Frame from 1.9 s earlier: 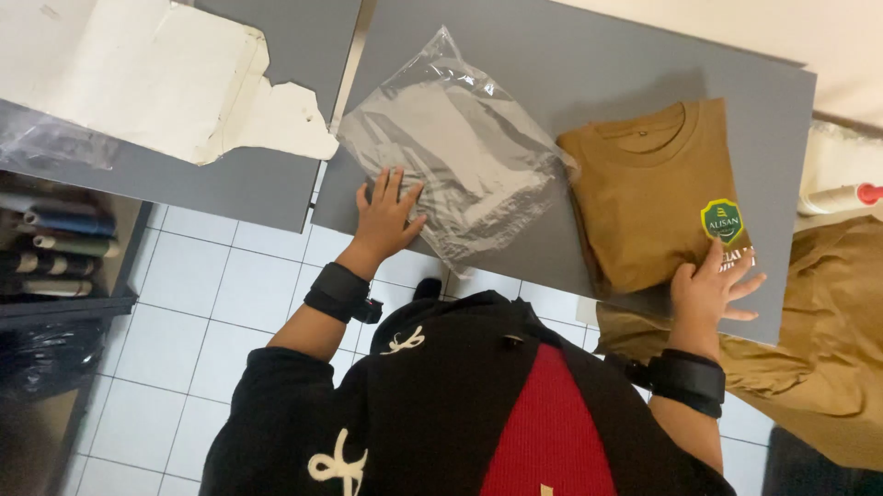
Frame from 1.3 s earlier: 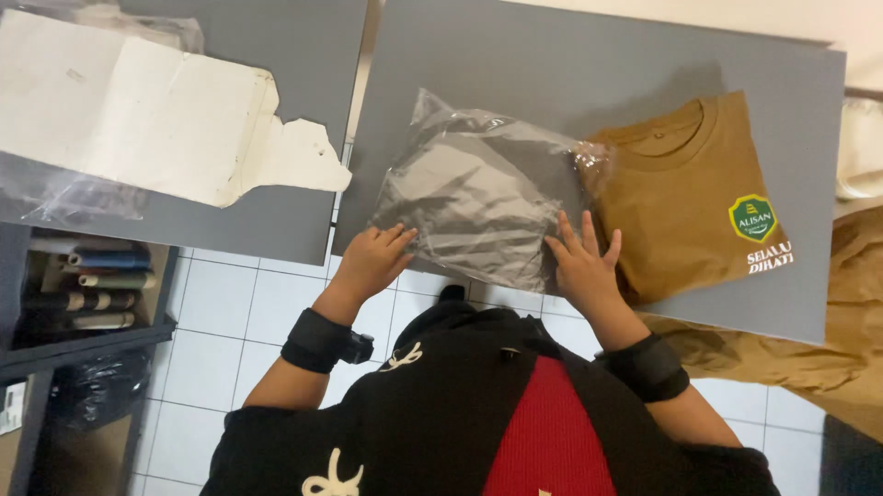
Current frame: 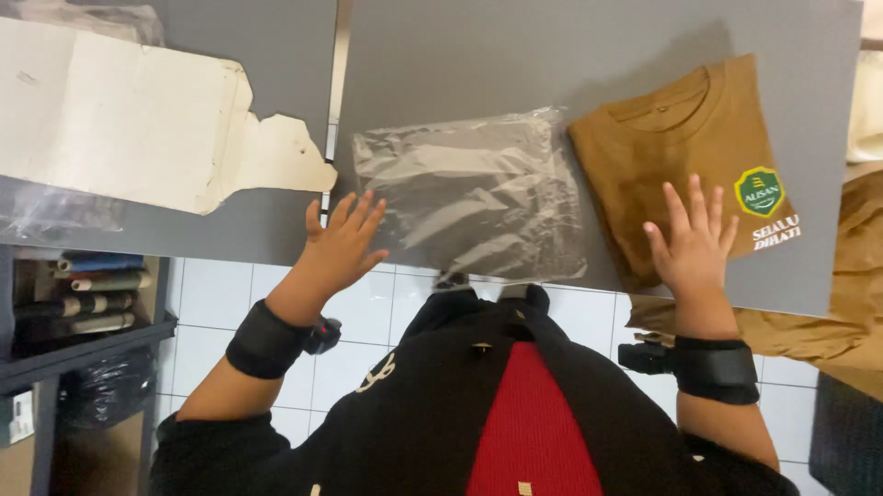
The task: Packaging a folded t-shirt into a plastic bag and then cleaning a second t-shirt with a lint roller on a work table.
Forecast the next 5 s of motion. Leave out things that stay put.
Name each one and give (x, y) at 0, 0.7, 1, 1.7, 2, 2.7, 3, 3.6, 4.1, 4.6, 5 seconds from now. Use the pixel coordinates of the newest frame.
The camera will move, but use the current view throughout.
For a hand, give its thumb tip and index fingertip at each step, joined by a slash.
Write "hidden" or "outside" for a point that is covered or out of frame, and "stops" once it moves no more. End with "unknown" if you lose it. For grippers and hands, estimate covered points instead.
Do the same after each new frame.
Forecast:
folded brown t-shirt: (683, 168) (626, 203) (605, 208) (579, 222) (574, 226) (585, 186) (590, 184) (595, 204) (589, 293) (616, 301) (595, 309)
clear plastic bag: (466, 197) (376, 164) (370, 161) (370, 161) (370, 161) (370, 161) (370, 161) (370, 161) (370, 161) (400, 157) (474, 162)
left hand: (381, 252)/(379, 202) (421, 219)/(456, 183) (490, 277)/(515, 240) (493, 246)/(532, 241) (496, 271)/(518, 262) (524, 161)/(507, 164) (531, 162)/(500, 156) (533, 188)/(531, 158) (552, 288)/(567, 254) (437, 263)/(434, 226) (438, 256)/(436, 240)
right hand: (646, 226)/(669, 185) (653, 304)/(651, 261) (633, 310)/(623, 270) (639, 300)/(627, 274) (660, 268)/(653, 263) (664, 178)/(674, 194) (676, 175)/(690, 189) (688, 198)/(703, 194) (587, 317)/(589, 255) (613, 310)/(638, 275) (588, 315)/(614, 286)

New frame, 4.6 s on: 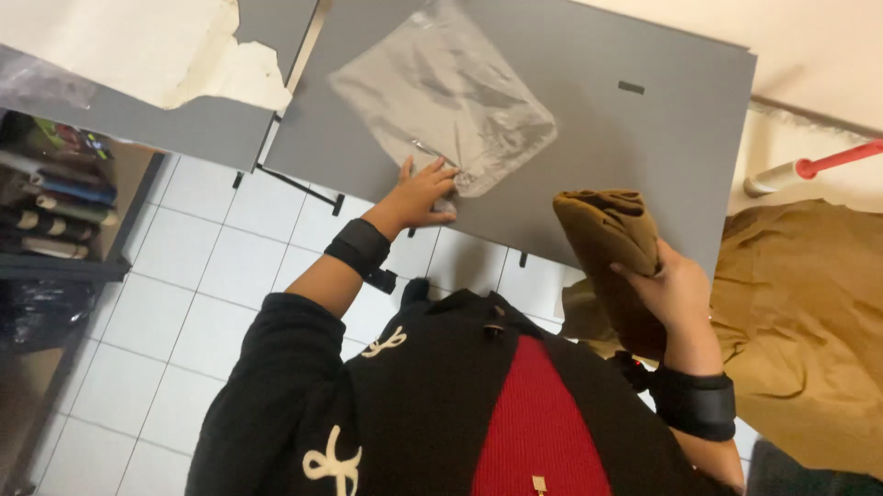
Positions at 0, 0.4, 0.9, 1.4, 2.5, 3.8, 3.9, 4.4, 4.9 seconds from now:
folded brown t-shirt: (618, 259) (597, 264) (578, 272) (577, 234) (662, 213) (658, 162) (658, 160) (661, 154) (688, 158)
clear plastic bag: (441, 99) (509, 111) (525, 115) (553, 109) (638, 110) (712, 99) (710, 99) (726, 108) (714, 107)
left hand: (451, 216)/(455, 182) (454, 208)/(456, 191) (485, 170)/(480, 170) (527, 153)/(527, 151) (639, 178)/(639, 173) (597, 178)/(620, 168) (596, 167)/(622, 159) (601, 144)/(611, 136) (575, 198)/(589, 184)
right hand: (614, 265)/(641, 237) (591, 267)/(618, 245) (577, 282)/(597, 255) (569, 248)/(596, 231) (654, 210)/(658, 188) (700, 143)/(693, 124) (691, 144)/(683, 124) (698, 143)/(685, 123) (704, 140)/(731, 114)

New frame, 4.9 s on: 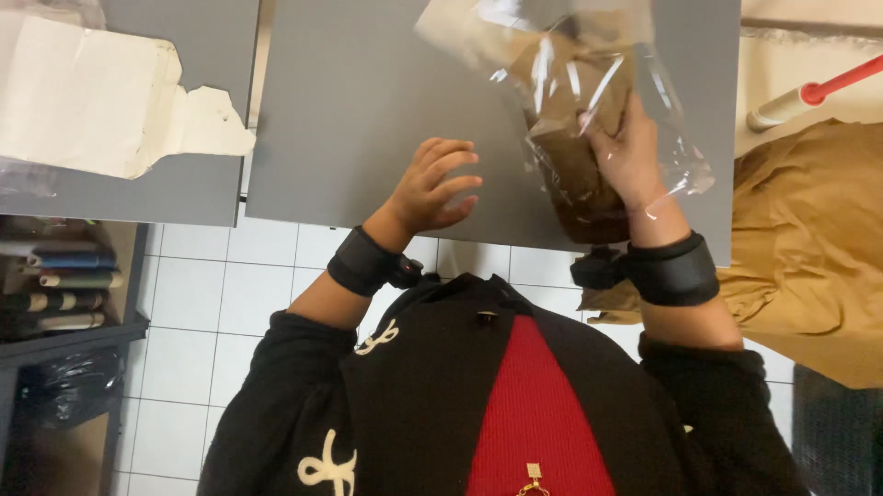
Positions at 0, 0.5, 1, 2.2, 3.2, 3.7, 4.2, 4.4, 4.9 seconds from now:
folded brown t-shirt: (579, 131) (563, 162) (543, 165) (543, 188) (546, 178) (557, 179) (554, 170) (550, 168) (550, 179)
clear plastic bag: (573, 83) (487, 128) (477, 142) (478, 145) (481, 131) (479, 147) (479, 148) (477, 143) (468, 140)
left hand: (475, 197)/(478, 184) (441, 195)/(434, 170) (429, 218)/(417, 212) (422, 174)/(426, 137) (418, 165)/(395, 112) (439, 213)/(450, 195) (434, 210)/(457, 184) (433, 204)/(459, 187) (409, 115)/(430, 74)
right hand: (588, 111)/(608, 79) (554, 147)/(535, 118) (543, 175)/(533, 120) (507, 221)/(480, 200) (482, 234)/(457, 205) (508, 230)/(481, 216) (514, 237)/(472, 230) (507, 241)/(474, 229) (550, 163)/(534, 123)

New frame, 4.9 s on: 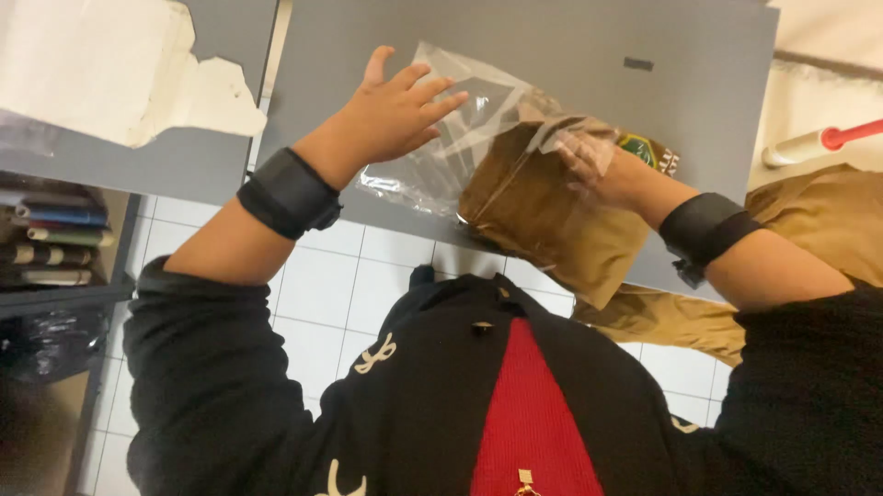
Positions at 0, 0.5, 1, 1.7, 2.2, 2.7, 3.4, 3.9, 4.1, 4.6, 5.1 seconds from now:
folded brown t-shirt: (568, 204) (589, 193) (598, 203) (588, 209) (585, 210) (582, 189) (572, 180) (552, 180) (544, 191) (569, 161) (661, 116)
clear plastic bag: (490, 158) (504, 169) (510, 182) (503, 186) (502, 166) (499, 139) (493, 135) (477, 141) (471, 136) (405, 123) (541, 171)
left hand: (433, 130)/(461, 92) (506, 84)/(512, 81) (531, 104)/(528, 100) (540, 132)/(534, 119) (548, 108)/(550, 90) (507, 254)/(527, 228) (495, 228)/(511, 207) (507, 233)/(523, 210) (504, 226)/(516, 214) (554, 135)/(546, 135) (508, 86)/(529, 75)
right hand: (570, 187)/(559, 145) (558, 175)/(563, 118) (563, 196)/(551, 150) (552, 195)/(532, 133) (614, 207)/(615, 161) (585, 259)/(565, 219) (530, 256)/(507, 232) (640, 208)/(656, 169) (645, 235)/(650, 199) (591, 250)/(598, 213) (642, 189)/(660, 161)

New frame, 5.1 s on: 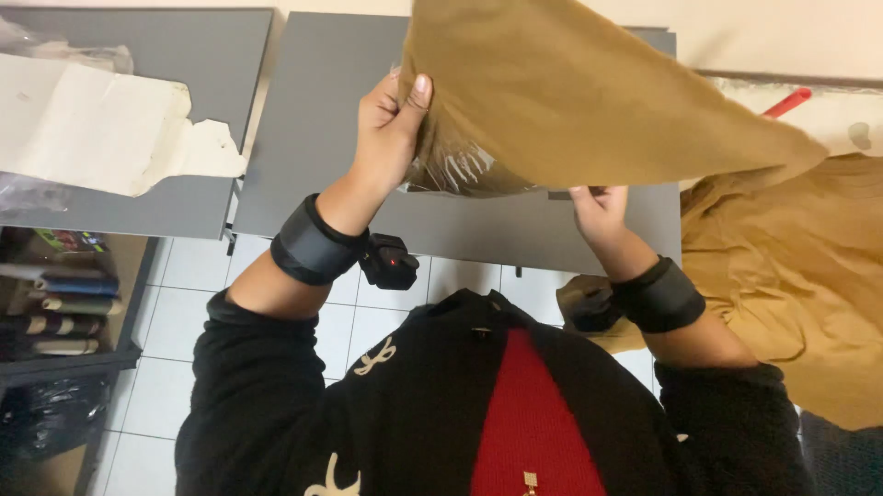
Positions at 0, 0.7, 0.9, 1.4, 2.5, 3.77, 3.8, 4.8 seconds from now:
folded brown t-shirt: (566, 103) (500, 114) (502, 122) (521, 74) (492, 157) (477, 161) stops
clear plastic bag: (476, 163) (478, 158) (474, 173) (509, 99) (475, 140) (454, 157) stops
left hand: (424, 82)/(443, 74) (421, 105)/(386, 60) (414, 126)/(400, 59) (444, 42)/(433, 28) (459, 237)/(467, 227) (383, 199)/(388, 193) stops
right hand: (573, 176)/(585, 150) (587, 144)/(625, 100) (597, 144)/(642, 105) (641, 66)/(661, 39) (571, 205)/(569, 190) (521, 266)/(487, 247) (527, 270)/(490, 247) (520, 245)/(497, 221)

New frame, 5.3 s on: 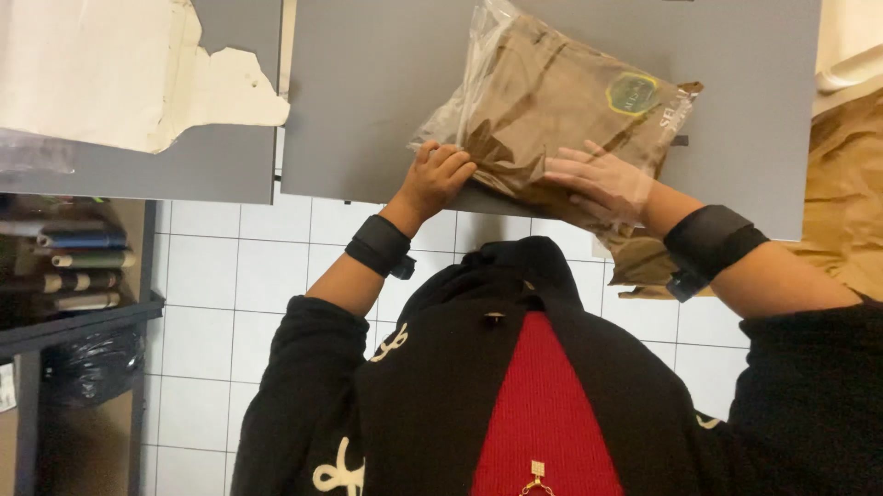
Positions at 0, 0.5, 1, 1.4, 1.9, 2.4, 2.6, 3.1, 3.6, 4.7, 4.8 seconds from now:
folded brown t-shirt: (573, 127) (577, 131) (581, 130) (580, 127) (569, 139) (544, 132) (543, 131) (556, 133) (583, 87) (526, 110) (524, 110)
clear plastic bag: (549, 121) (553, 121) (558, 121) (556, 117) (553, 124) (537, 109) (536, 110) (543, 93) (573, 98) (523, 110) (521, 109)
left hand: (463, 168)/(472, 165) (465, 172)/(474, 168) (470, 167)/(489, 160) (465, 163)/(485, 158) (491, 194)/(522, 176) (491, 193)/(505, 189) (478, 194)/(495, 186) (478, 135)/(489, 103) (460, 33)/outside (480, 214)/(488, 212) (488, 221)/(494, 219)
right hand: (576, 200)/(549, 175) (555, 209)/(529, 182) (559, 227)/(536, 192) (587, 229)/(604, 159) (698, 157)/(724, 109) (649, 186)/(651, 155) (624, 193)/(635, 159) (655, 158)/(649, 137) (713, 104)/(723, 82) (599, 206)/(616, 165) (605, 194)/(617, 163)

